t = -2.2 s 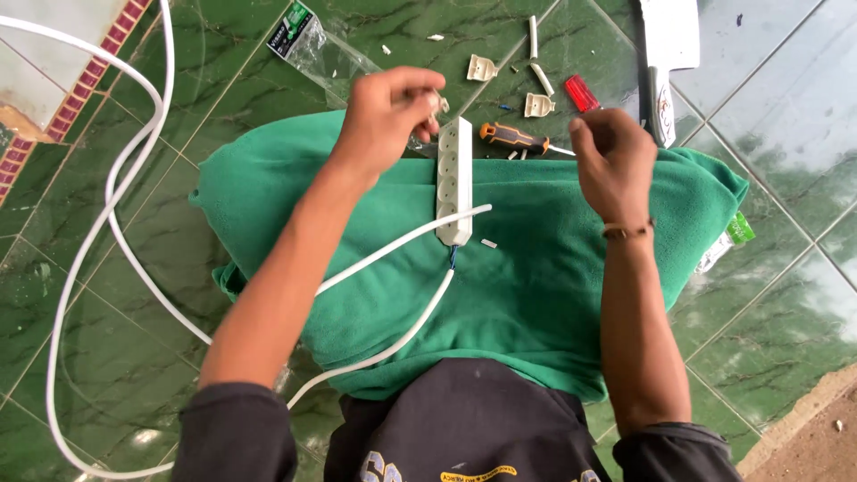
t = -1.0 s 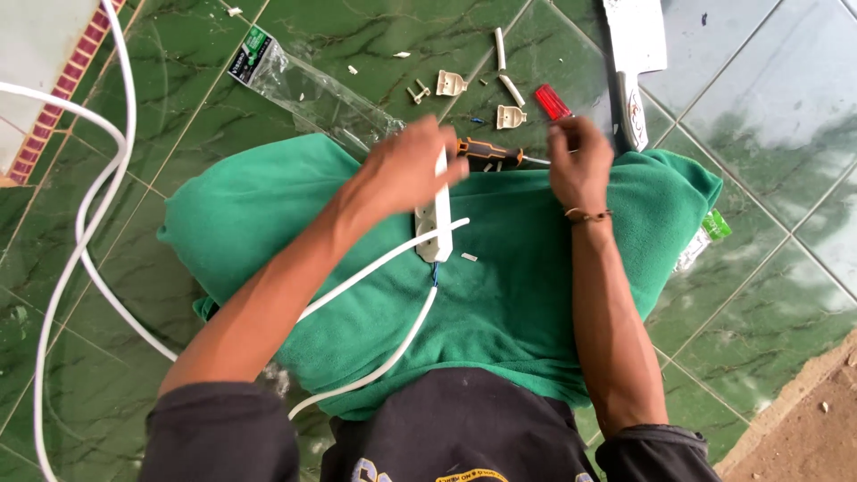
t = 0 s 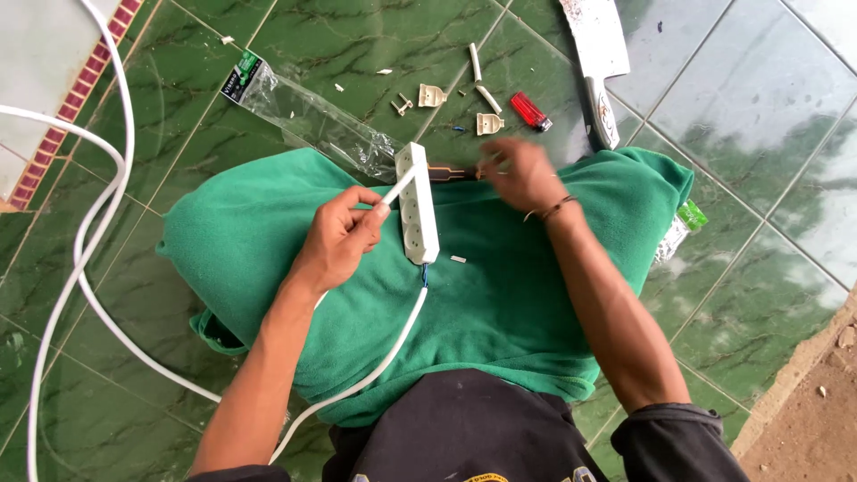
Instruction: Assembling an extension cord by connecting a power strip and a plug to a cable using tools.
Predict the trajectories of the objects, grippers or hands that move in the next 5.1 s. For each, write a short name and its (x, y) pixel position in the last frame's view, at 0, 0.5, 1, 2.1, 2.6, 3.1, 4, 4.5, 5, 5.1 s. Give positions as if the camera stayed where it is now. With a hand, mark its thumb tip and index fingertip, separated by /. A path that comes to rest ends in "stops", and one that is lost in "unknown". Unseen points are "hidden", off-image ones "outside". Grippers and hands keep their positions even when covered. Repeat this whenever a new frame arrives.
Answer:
white electrical cable: (391, 197) (420, 221) (365, 212) (429, 151) (398, 125) (378, 132) (441, 126) (434, 151) (445, 164) (446, 167)
steel cleaver: (599, 56) (603, 36) outside (616, 128) (581, 22) (599, 33) (477, 185) (457, 205) (466, 220) (468, 220)
left hand: (384, 212)/(384, 215) (403, 240)/(413, 226) (361, 227)/(363, 205) (422, 172)/(438, 176) (393, 144)/(408, 149) (374, 152)/(390, 153) (421, 164)/(431, 182) (421, 191)/(435, 185) (428, 214)/(427, 219) (425, 212)/(425, 212)
right hand: (486, 164)/(486, 151) (594, 98)/(614, 82) (606, 56)/(626, 70) (586, 208)/(601, 217) (572, 71)/(603, 72) (580, 81)/(607, 88) (527, 247)/(548, 214) (506, 261)/(528, 229) (513, 273)/(532, 250) (516, 273)/(531, 254)

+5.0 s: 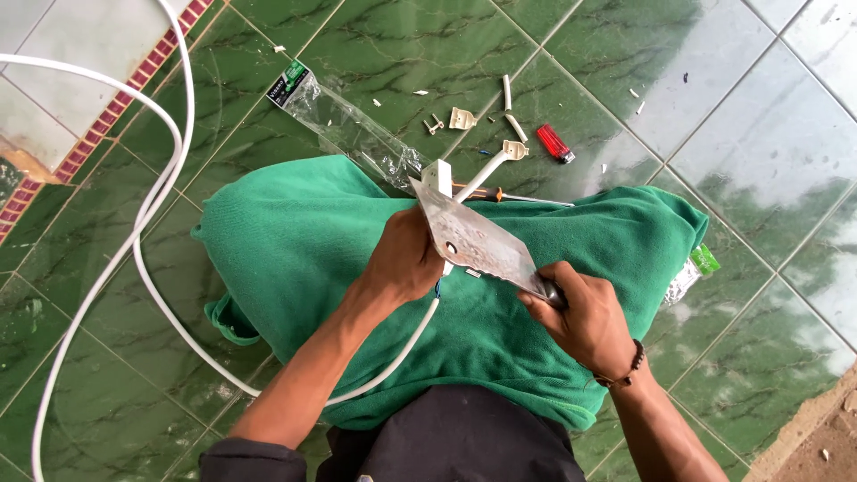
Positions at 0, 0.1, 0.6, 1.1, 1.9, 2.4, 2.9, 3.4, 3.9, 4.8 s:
white electrical cable: (465, 193) (465, 195) (471, 223) (470, 227) (396, 205) (469, 246) (477, 285) (484, 248) (465, 232) (466, 240)
steel cleaver: (482, 244) (484, 244) (507, 251) (511, 259) (570, 193) (642, 149) (577, 121) (650, 116) (567, 252) (532, 270)
left hand: (445, 236)/(443, 241) (442, 234)/(442, 234) (459, 244)/(458, 232) (455, 248)/(454, 233) (410, 213)/(403, 197) (464, 265)/(465, 255) (475, 298)/(480, 293) (476, 266)/(474, 255) (461, 247)/(460, 249) (461, 257)/(460, 246)
right hand: (520, 300)/(540, 280) (523, 301)/(539, 284) (542, 318)/(545, 327) (534, 320)/(542, 334) (523, 306)/(533, 319) (550, 248)/(552, 266) (538, 225)/(532, 246) (593, 197)/(570, 223) (539, 336)/(542, 350) (520, 344)/(532, 366)

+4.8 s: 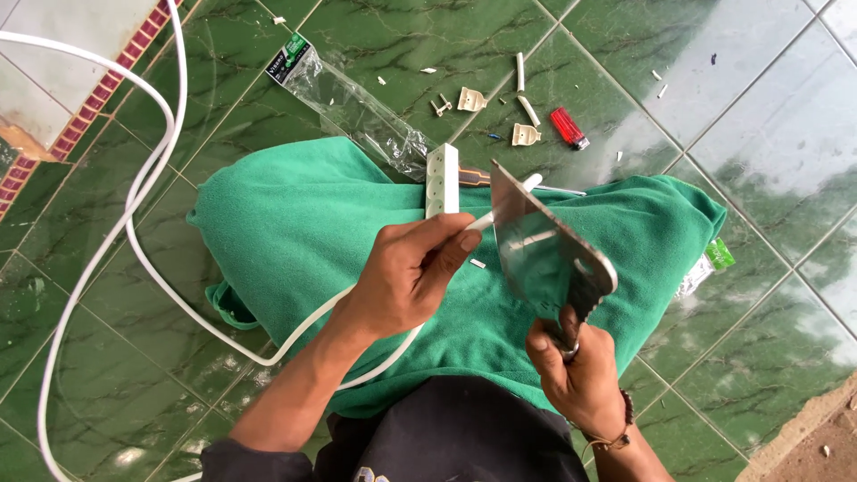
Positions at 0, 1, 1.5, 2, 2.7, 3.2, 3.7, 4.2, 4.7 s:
white electrical cable: (482, 222) (476, 226) (491, 282) (478, 268) (501, 232) (480, 214) (481, 218) (485, 225) (489, 239)
steel cleaver: (549, 254) (553, 246) (698, 160) (635, 165) (616, 105) (565, 246) (532, 252) (538, 254) (548, 256)
left hand: (475, 241)/(475, 229) (471, 244)/(469, 237) (477, 294)/(469, 313) (459, 270)/(461, 294) (488, 249)/(503, 261) (471, 231)/(481, 246) (476, 232)/(482, 249) (479, 242)/(489, 249) (487, 261)/(486, 262)
right hand: (532, 331)/(543, 353) (537, 331)/(551, 352) (550, 264)/(588, 272) (518, 265)/(530, 295) (543, 198)/(574, 215) (580, 311)/(580, 306) (550, 320)/(554, 314) (556, 321)/(565, 322) (564, 322)/(569, 332)

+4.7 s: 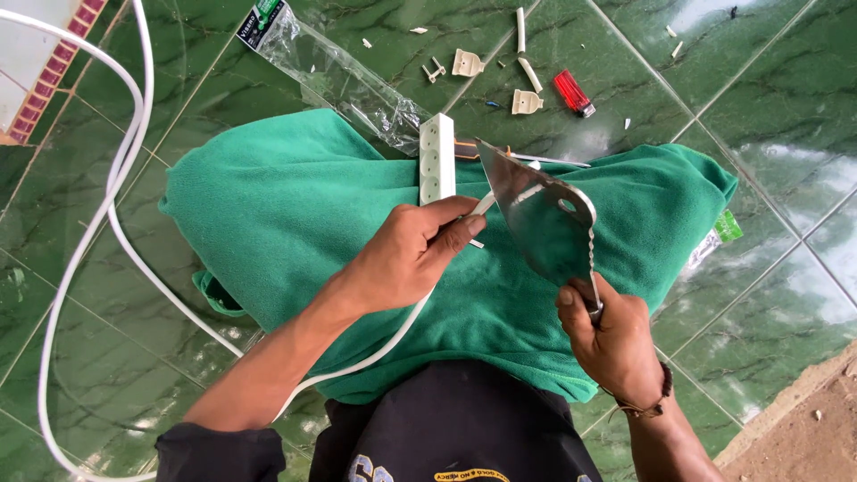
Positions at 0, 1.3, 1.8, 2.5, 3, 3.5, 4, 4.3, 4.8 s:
white electrical cable: (482, 206) (470, 213) (479, 222) (479, 264) (487, 269) (487, 311) (474, 328) (473, 316) (477, 229)
steel cleaver: (546, 225) (637, 44) (624, 49) (643, 42) (643, 42) (643, 42) (643, 42) (643, 42) (625, 46)
left hand: (479, 231)/(479, 232) (469, 231)/(459, 239) (474, 241)/(468, 245) (477, 275)/(480, 274) (484, 284)/(481, 276) (468, 331)/(485, 307) (443, 324)/(466, 338) (443, 317)/(469, 328) (473, 250)/(466, 234)
right hand: (562, 291)/(567, 301) (624, 101)/(650, 98) (603, 108)/(629, 99) (541, 270)/(498, 275) (523, 274)/(519, 260) (540, 332)/(518, 299) (528, 324)/(504, 330) (535, 296)/(511, 302) (598, 110)/(637, 92)

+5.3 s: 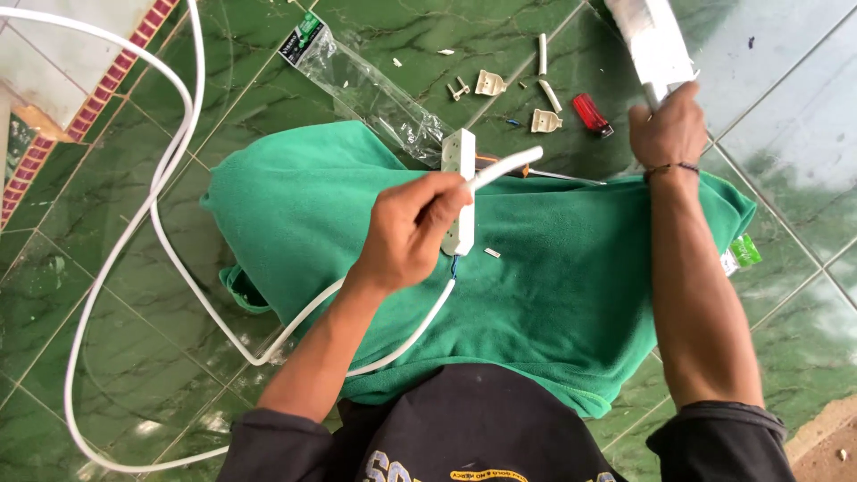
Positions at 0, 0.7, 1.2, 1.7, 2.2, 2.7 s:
white electrical cable: (478, 181) (471, 160) (476, 170) (483, 180) (490, 190) (494, 254)
steel cleaver: (656, 51) (527, 174) (530, 185) (543, 184) (582, 148) (686, 64)
left hand: (461, 196)/(465, 196) (461, 175)/(467, 182) (466, 182)/(472, 177) (478, 200)/(485, 187) (477, 209)/(483, 211) (480, 265)/(488, 267)
right hand: (639, 114)/(672, 103) (557, 276)/(559, 268) (559, 287)/(568, 276) (560, 289)/(571, 286) (625, 242)/(616, 252) (678, 118)/(705, 119)

